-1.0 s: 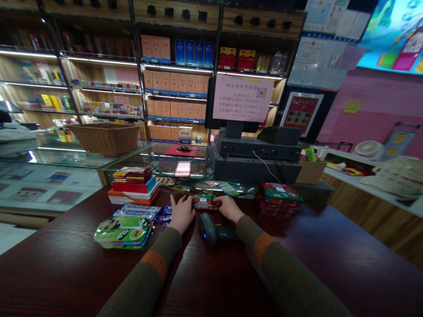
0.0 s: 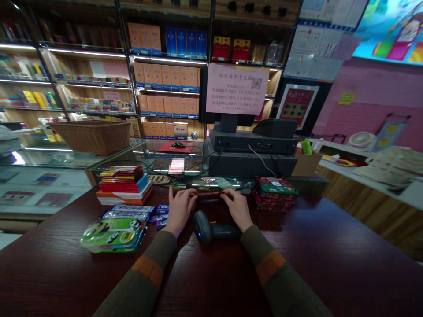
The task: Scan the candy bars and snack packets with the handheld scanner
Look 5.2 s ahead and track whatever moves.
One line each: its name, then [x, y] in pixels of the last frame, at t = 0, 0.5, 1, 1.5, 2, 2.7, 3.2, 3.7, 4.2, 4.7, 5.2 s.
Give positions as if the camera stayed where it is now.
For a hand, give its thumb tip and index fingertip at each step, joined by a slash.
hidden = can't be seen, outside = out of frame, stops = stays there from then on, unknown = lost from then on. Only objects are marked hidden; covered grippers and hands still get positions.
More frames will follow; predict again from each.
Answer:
red and green snack packet: [208, 195] [210, 197] [208, 196] [208, 194] [199, 191] [196, 192] stops
left hand: [195, 197]/[197, 192] [198, 206]/[199, 184] [195, 205]/[195, 182] [198, 206]/[195, 185] [189, 204]/[187, 183] [186, 205]/[184, 184] stops
right hand: [223, 194]/[221, 195] [224, 191]/[223, 194] [221, 190]/[219, 192] [222, 189]/[219, 185] [220, 197]/[217, 191] [221, 247]/[216, 222] [220, 235]/[214, 218] [219, 238]/[213, 222] [219, 240]/[212, 215] [219, 245]/[211, 222] [217, 232]/[213, 211]

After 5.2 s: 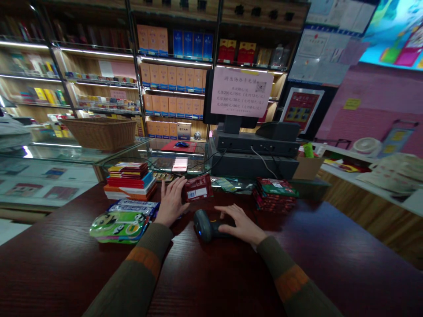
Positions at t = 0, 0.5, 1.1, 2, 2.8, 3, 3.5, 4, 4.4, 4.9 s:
red and green snack packet: [198, 188] [202, 190] [203, 190] [203, 189] [216, 192] [221, 191] [245, 184] [274, 181] [280, 182] [279, 183]
left hand: [188, 200]/[188, 180] [191, 201]/[192, 181] [192, 203]/[192, 182] [187, 195]/[187, 190] [197, 193]/[199, 195] [203, 192]/[205, 193] [227, 186]/[230, 189] [259, 182]/[259, 184] [265, 180]/[266, 181] [264, 179]/[265, 181]
right hand: [219, 228]/[214, 209] [220, 193]/[217, 189] [215, 190]/[216, 192] [217, 188]/[217, 192] [232, 189]/[227, 193] [235, 193]/[230, 189] [264, 186]/[255, 177] [293, 184]/[284, 176] [297, 183]/[289, 176] [298, 184]/[291, 177]

